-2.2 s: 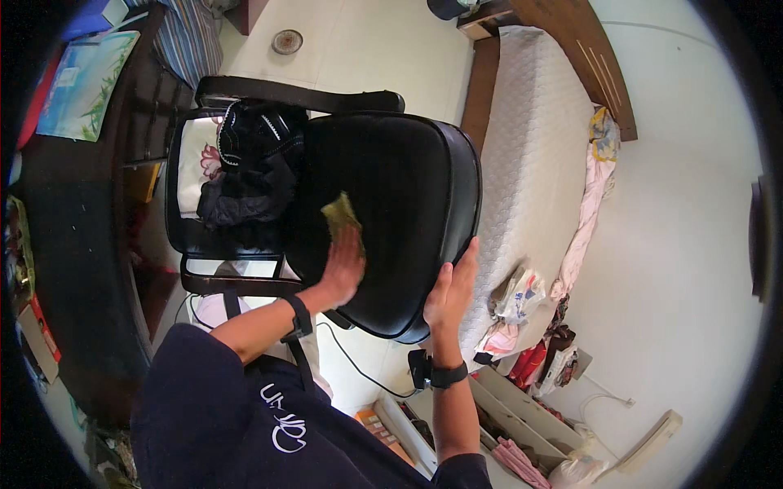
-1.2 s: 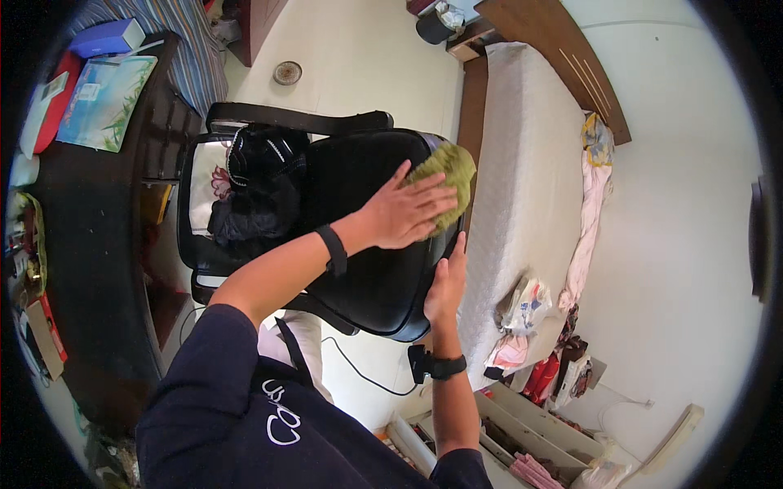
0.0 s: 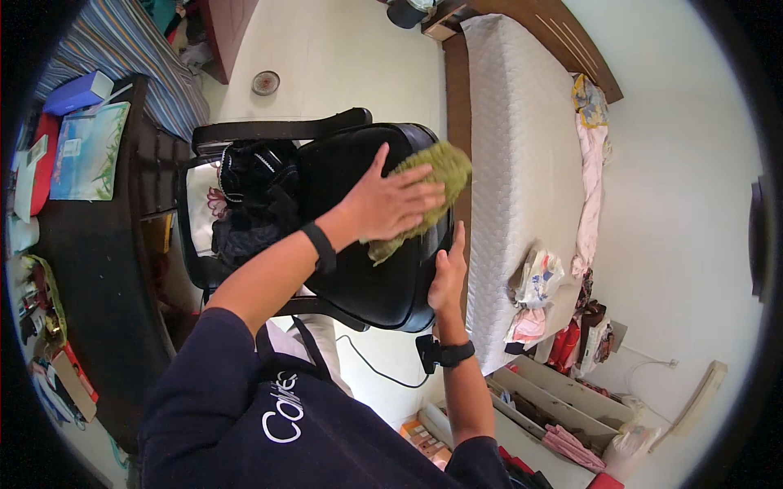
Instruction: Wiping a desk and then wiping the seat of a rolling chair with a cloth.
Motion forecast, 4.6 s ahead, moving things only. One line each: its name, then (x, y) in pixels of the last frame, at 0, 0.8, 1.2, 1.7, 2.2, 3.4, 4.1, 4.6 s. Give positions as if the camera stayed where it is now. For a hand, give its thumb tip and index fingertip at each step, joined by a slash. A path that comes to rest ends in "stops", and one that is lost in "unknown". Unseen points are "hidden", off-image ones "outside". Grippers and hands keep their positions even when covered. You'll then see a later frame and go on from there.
green cleaning cloth: (426, 191) (351, 237) (421, 218) (380, 162) (381, 249) (360, 223) (346, 267) (364, 182)
black leather office chair: (328, 218) (322, 219) (316, 218) (310, 224) (310, 222) (314, 221) (322, 220) (326, 223)
left hand: (417, 217)/(439, 198) (360, 242)/(356, 216) (437, 265)/(431, 225) (399, 169)/(389, 138) (404, 255)/(388, 225) (384, 230)/(379, 214) (361, 267)/(347, 246) (378, 188)/(365, 161)
right hand: (441, 249)/(464, 223) (438, 243)/(460, 217) (446, 244)/(463, 218) (452, 238)/(462, 211) (454, 238)/(464, 211) (466, 227)/(463, 216) (462, 231)/(461, 221) (460, 233)/(467, 221)

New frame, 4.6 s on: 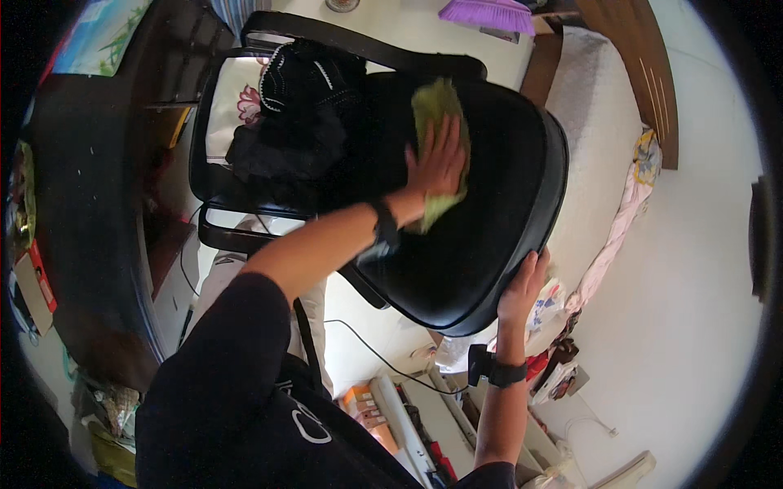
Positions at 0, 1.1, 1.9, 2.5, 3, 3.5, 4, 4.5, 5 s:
green cleaning cloth: (439, 147) (414, 249) (452, 131) (485, 178) (494, 163) (503, 138) (508, 123) (509, 113) (513, 112)
black leather office chair: (382, 177) (386, 185) (389, 176) (388, 171) (384, 170) (384, 169) (385, 167) (388, 166) (394, 167)
left hand: (454, 160)/(449, 123) (425, 269)/(429, 231) (464, 164)/(473, 137) (465, 230)/(493, 204) (492, 211)/(511, 179) (503, 177)/(517, 147) (511, 161)/(516, 128) (512, 145)/(517, 112) (514, 129)/(528, 106)
right hand: (533, 253)/(538, 240) (531, 242)/(532, 229) (529, 238)/(531, 228) (526, 236)/(529, 227) (524, 236)/(526, 225) (525, 236)/(525, 226) (526, 236)/(525, 227) (526, 235)/(526, 226) (519, 230)/(521, 223)

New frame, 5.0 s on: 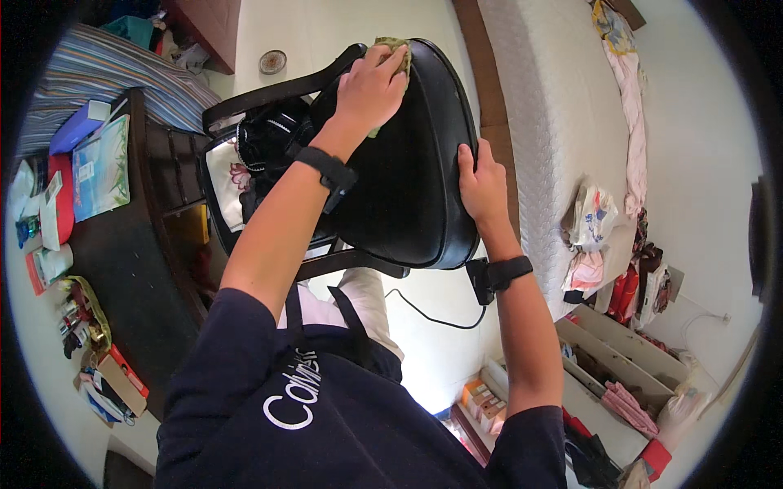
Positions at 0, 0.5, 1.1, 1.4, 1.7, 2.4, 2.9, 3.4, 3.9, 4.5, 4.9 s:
green cleaning cloth: (391, 64) (409, 91) (414, 205) (419, 210) (410, 150) (420, 231) (430, 214) (424, 173) (417, 127) (388, 69) (382, 85)
left hand: (400, 75)/(402, 50) (409, 128)/(434, 101) (417, 247)/(449, 226) (436, 247)/(451, 216) (440, 139)/(435, 101) (431, 232)/(430, 199) (448, 222)/(450, 190) (431, 160)/(414, 121) (388, 233)/(364, 223) (409, 215)/(396, 208) (408, 213)/(386, 221)
right hand: (463, 148)/(471, 142) (462, 145)/(472, 141) (474, 141)/(467, 137) (473, 143)/(458, 131) (470, 143)/(445, 132) (483, 134)/(468, 128) (459, 188)/(440, 187) (453, 162)/(446, 163) (413, 213)/(395, 190) (371, 77)/(345, 71) (369, 88)/(347, 85)

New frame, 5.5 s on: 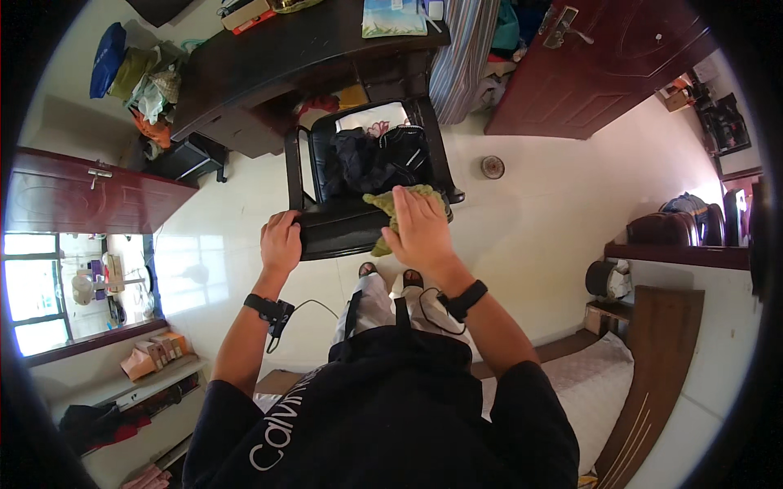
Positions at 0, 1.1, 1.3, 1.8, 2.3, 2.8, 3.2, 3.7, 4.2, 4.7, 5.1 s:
green cleaning cloth: (404, 215) (414, 217) (416, 220) (339, 240) (421, 219) (335, 234) (411, 219) (303, 241) (328, 236) (303, 236) (310, 221)
black leather office chair: (367, 183) (361, 186) (361, 186) (362, 187) (363, 191) (366, 177) (365, 179) (383, 174) (383, 174) (396, 184) (392, 183)
left hand: (295, 226)/(297, 218) (302, 219)/(302, 217) (303, 217)/(302, 217) (301, 215)/(302, 216) (303, 217)/(303, 218) (304, 215)/(299, 209) (277, 234)/(285, 227) (293, 239)/(310, 223) (309, 229)/(315, 206) (294, 238)/(302, 219) (310, 224)/(322, 209)
right hand: (386, 230)/(396, 190) (411, 232)/(410, 191) (416, 225)/(429, 181) (330, 248)/(339, 200) (421, 234)/(422, 187) (327, 244)/(336, 203) (402, 233)/(410, 184) (290, 242)/(302, 209) (336, 242)/(335, 207) (370, 214)/(377, 203) (363, 215)/(370, 204)

